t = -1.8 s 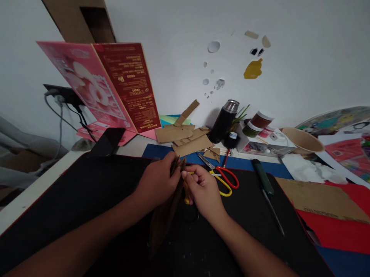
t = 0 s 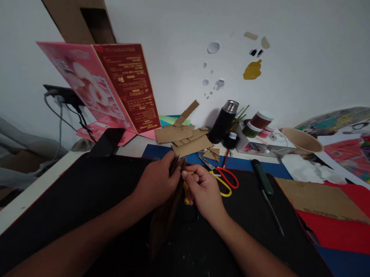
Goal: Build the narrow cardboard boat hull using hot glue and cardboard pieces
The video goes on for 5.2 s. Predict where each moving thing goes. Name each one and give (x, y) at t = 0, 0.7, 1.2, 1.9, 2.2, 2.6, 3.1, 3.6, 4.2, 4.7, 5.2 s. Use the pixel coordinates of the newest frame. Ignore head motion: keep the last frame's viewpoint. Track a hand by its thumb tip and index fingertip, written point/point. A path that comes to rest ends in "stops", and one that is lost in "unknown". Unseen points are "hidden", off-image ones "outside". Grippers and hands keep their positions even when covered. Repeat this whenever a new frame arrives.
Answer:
narrow cardboard boat hull: (166, 208) (167, 206) (168, 204) (166, 202) (165, 201) (165, 200) (165, 198) (172, 197) (173, 207) (183, 198) (180, 183)
left hand: (179, 168)/(177, 168) (180, 166)/(177, 166) (180, 166)/(178, 166) (183, 163)/(183, 164) (184, 164)/(183, 165) (184, 162)/(182, 163) (185, 158)/(183, 155) (185, 163)/(186, 153) (194, 170)/(197, 158) (187, 156)/(189, 155) (186, 152)/(184, 160)
right hand: (181, 171)/(183, 174) (183, 170)/(185, 172) (182, 171)/(186, 172) (183, 169)/(185, 171) (183, 170)/(185, 171) (185, 168)/(184, 169) (187, 165)/(178, 174) (184, 174)/(178, 185) (192, 175)/(181, 189) (197, 163)/(190, 179) (195, 162)/(192, 178)

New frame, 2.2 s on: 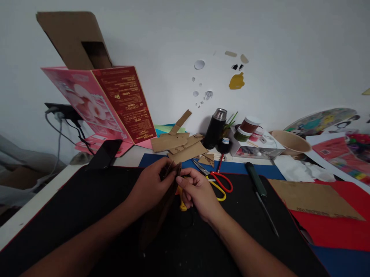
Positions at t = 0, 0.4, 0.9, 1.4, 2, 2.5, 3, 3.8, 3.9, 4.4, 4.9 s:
narrow cardboard boat hull: (160, 208) (161, 207) (160, 205) (166, 203) (167, 213) (177, 204) (174, 190) (170, 195) (167, 198) stops
left hand: (178, 170)/(177, 172) (178, 169)/(176, 170) (177, 165)/(176, 162) (177, 170)/(179, 160) (185, 176)/(189, 164) (179, 164)/(182, 162) (178, 160)/(177, 167) (181, 167)/(176, 176) stops
right hand: (176, 176)/(179, 177) (179, 175)/(178, 175) (180, 172)/(173, 181) (177, 180)/(172, 192) (183, 181)/(176, 195) (187, 169)/(183, 185) (187, 168)/(186, 184) (188, 167)/(186, 182) (185, 169)/(183, 182) stops

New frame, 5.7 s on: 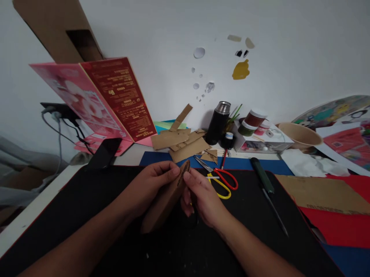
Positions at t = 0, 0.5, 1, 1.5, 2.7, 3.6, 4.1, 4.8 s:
narrow cardboard boat hull: (166, 200) (167, 199) (167, 199) (167, 200) (175, 198) (160, 203) (162, 208) (162, 210)
left hand: (183, 168)/(180, 178) (182, 168)/(180, 179) (185, 169)/(181, 181) (185, 169)/(181, 181) (154, 142)/(153, 139) (172, 167)/(170, 168) (175, 170)/(167, 175) (175, 170)/(168, 175)
right hand: (183, 171)/(179, 181) (184, 170)/(183, 183) (188, 168)/(184, 184) (187, 168)/(182, 182) (181, 174)/(179, 193) (184, 170)/(180, 179) (178, 174)/(182, 176) (178, 174)/(183, 178)

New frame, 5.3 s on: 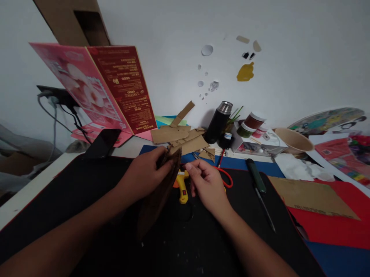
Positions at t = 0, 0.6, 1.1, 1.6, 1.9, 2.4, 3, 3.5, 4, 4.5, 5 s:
narrow cardboard boat hull: (158, 195) (147, 183) (145, 188) (155, 209) (166, 204) (173, 206) (176, 209) (178, 215) (151, 194) (136, 181) (136, 188)
yellow hot glue gun: (181, 181) (179, 178) (176, 177) (192, 153) (191, 153) (190, 155) (188, 155) (192, 158) (196, 158) (198, 154) (193, 163)
left hand: (174, 160)/(167, 164) (164, 146)/(162, 144) (168, 150)/(167, 146) (182, 179)/(178, 180) (188, 177)/(185, 178) (196, 181)/(190, 184) (195, 186)/(191, 190) (197, 189)/(191, 195) (170, 151)/(167, 157) (159, 151)/(160, 151) (158, 157)/(169, 157)
right hand: (186, 164)/(186, 173) (173, 192)/(187, 185) (177, 186)/(183, 188) (191, 157)/(196, 168) (190, 158)/(193, 166) (189, 159)/(190, 168) (190, 160)/(186, 166) (190, 162)/(179, 165) (186, 165)/(184, 173) (186, 166)/(181, 165) (189, 164)/(177, 176)

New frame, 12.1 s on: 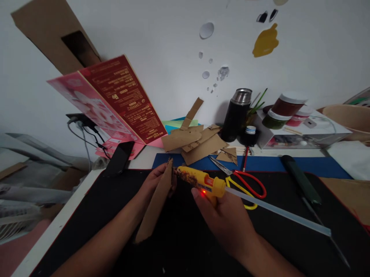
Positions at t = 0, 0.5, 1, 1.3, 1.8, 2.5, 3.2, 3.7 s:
right hand: (194, 188)/(191, 199) (195, 187)/(189, 194) (192, 190)/(187, 194) (191, 193)/(186, 196) (194, 189)/(187, 191) (192, 193)/(189, 198) (195, 189)/(193, 195) (191, 194)/(187, 195)

